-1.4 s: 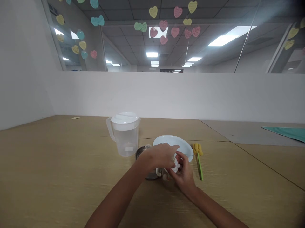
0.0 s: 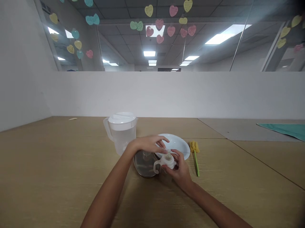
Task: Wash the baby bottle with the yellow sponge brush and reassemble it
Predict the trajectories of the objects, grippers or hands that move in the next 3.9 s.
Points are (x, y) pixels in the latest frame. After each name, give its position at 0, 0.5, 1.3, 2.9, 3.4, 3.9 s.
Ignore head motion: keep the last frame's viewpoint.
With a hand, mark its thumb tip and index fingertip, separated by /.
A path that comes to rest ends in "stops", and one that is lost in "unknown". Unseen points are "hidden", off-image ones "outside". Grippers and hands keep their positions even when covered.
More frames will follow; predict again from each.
clear baby bottle with white handles: (166, 168) (166, 168) (167, 169) (168, 175) (171, 176) (175, 177)
clear bottle cap: hidden hidden (171, 155) (172, 159) (172, 160) (172, 163)
white screw collar ring: (168, 159) (168, 159) (172, 160) (172, 163) (174, 164) (176, 164)
left hand: (167, 153)/(170, 144) (153, 147)/(153, 145) (168, 156)/(171, 155) unknown

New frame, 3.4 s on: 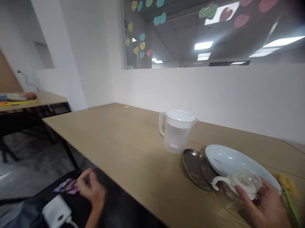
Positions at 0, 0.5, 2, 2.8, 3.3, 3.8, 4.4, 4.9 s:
clear baby bottle with white handles: (242, 196) (251, 203) (248, 186) (247, 186) (250, 185) (251, 184) (261, 188) (265, 193)
clear bottle cap: (254, 180) (269, 187) hidden hidden hidden (264, 163) stops
white screw collar ring: (245, 183) (248, 185) (236, 174) (248, 177) (249, 176) (247, 146) (245, 141) (242, 141)
clear silicone nipple: hidden hidden (239, 171) (247, 171) (247, 155) (247, 139) (245, 136) (241, 137)
thin straw with weighted ball: hidden hidden hidden hidden hidden hidden (248, 174) (279, 172)
left hand: (94, 170)/(94, 172) (268, 198)/(254, 173) (223, 164)/(249, 166) (242, 174)/(263, 170) (258, 173)/(237, 170) (251, 136)/(232, 142) (245, 137)/(242, 138) (238, 135)/(241, 137)

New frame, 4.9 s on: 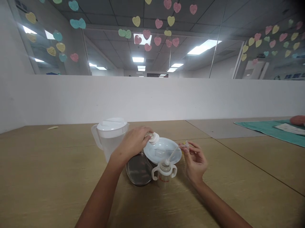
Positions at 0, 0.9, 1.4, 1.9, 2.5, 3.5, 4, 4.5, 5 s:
white screw collar ring: (154, 138) (154, 142) (173, 153) (186, 163) (174, 153) (167, 157) stops
thin straw with weighted ball: (175, 151) (169, 151) hidden hidden hidden hidden hidden hidden hidden
translucent pitcher with white lid: (112, 138) (112, 138) (112, 138) (112, 138) (112, 138) (112, 138) (115, 140) (120, 138) (121, 138)
left hand: (150, 135)/(154, 135) (152, 139)/(153, 141) (172, 151)/(169, 149) (191, 153)/(185, 156) (159, 155)/(156, 153) (95, 126)/(97, 129) (103, 120)/(100, 119) (130, 122)/(121, 113) (139, 127)/(132, 115)
right hand: (185, 149)/(187, 149) (173, 150)/(172, 147) (174, 157)/(176, 142) (176, 165)/(176, 154) (169, 153)/(173, 148) (174, 154)/(172, 155) (172, 172)/(168, 161) (167, 171)/(167, 158) (165, 170)/(165, 160)

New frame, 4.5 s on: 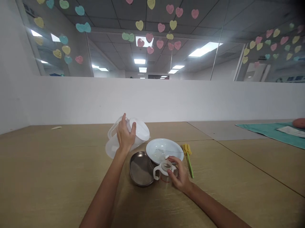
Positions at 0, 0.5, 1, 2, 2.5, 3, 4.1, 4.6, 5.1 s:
translucent pitcher with white lid: (127, 137) (127, 138) (136, 137) (122, 141) (118, 144) stops
yellow sponge brush with green handle: (189, 159) (189, 159) (189, 159) (189, 159) (189, 159) (188, 158) (191, 153) (191, 150) hidden
left hand: (134, 123)/(126, 114) (142, 128)/(136, 116) (147, 122)/(133, 102) (112, 118)/(102, 117) (102, 124)/(106, 126) (96, 126)/(91, 124) (159, 156)/(164, 144) (158, 155)/(160, 146) (167, 159)/(164, 159)
right hand: (170, 171)/(170, 159) (168, 170)/(168, 160) (168, 170)/(168, 160) (168, 170)/(167, 160) (168, 170)/(168, 160) (198, 151)/(196, 150) (192, 149)/(191, 149) (190, 151)/(192, 148) unknown

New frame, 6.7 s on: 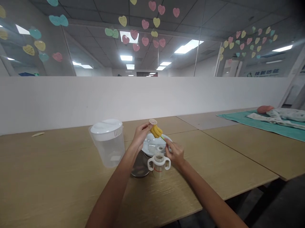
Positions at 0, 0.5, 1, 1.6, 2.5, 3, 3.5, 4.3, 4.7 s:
clear bottle cap: (152, 147) (152, 147) (152, 147) (154, 142) (147, 127) (147, 134) hidden hidden hidden
clear silicone nipple: hidden hidden hidden hidden (153, 149) (153, 149) (153, 149) (154, 147) (150, 130)
thin straw with weighted ball: (150, 129) (140, 138) (135, 160) stops
left hand: (153, 125)/(154, 123) (142, 137)/(140, 140) (142, 146)/(141, 147) (155, 142)/(156, 140) (154, 129)/(147, 119) (152, 135)/(150, 129) unknown
right hand: (167, 147)/(162, 139) (173, 145)/(168, 141) (172, 145)/(168, 141) (173, 143)/(170, 140) (173, 144)/(169, 138) (168, 148)/(164, 143) (174, 144)/(171, 139) (173, 143)/(170, 139) (172, 145)/(169, 141)

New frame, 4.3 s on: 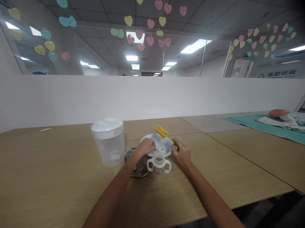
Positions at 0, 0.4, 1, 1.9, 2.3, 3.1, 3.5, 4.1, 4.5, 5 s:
clear baby bottle with white handles: (159, 168) (159, 168) (159, 168) (159, 168) (159, 168) (159, 168) (159, 168) (159, 168) (160, 169) (154, 141)
white screw collar ring: (162, 150) (162, 150) (162, 150) (162, 150) (161, 150) (158, 135) (139, 141) (139, 160) stops
clear silicone nipple: (154, 148) (150, 130) (139, 155) hidden hidden (139, 158) (139, 158) hidden hidden hidden
yellow sponge brush with green handle: (168, 137) (167, 141) (167, 142) (172, 142) (172, 143) (172, 140) (174, 136) (176, 136) (180, 131) (185, 133)
left hand: (154, 149)/(155, 148) (152, 134)/(152, 127) (142, 156)/(143, 152) (157, 149)/(157, 149) (162, 153)/(159, 153) (160, 141)/(158, 128) (141, 147)/(139, 141) (143, 163)/(143, 152) (167, 170)/(169, 158) (160, 148)/(156, 134)
right hand: (175, 145)/(172, 140) (174, 147)/(170, 142) (177, 147)/(172, 144) (181, 145)/(175, 141) (181, 143)/(177, 143) (177, 142)/(174, 140) (182, 140)/(180, 138) (184, 140)/(183, 137) (188, 138)/(187, 137) (190, 139)/(187, 139)

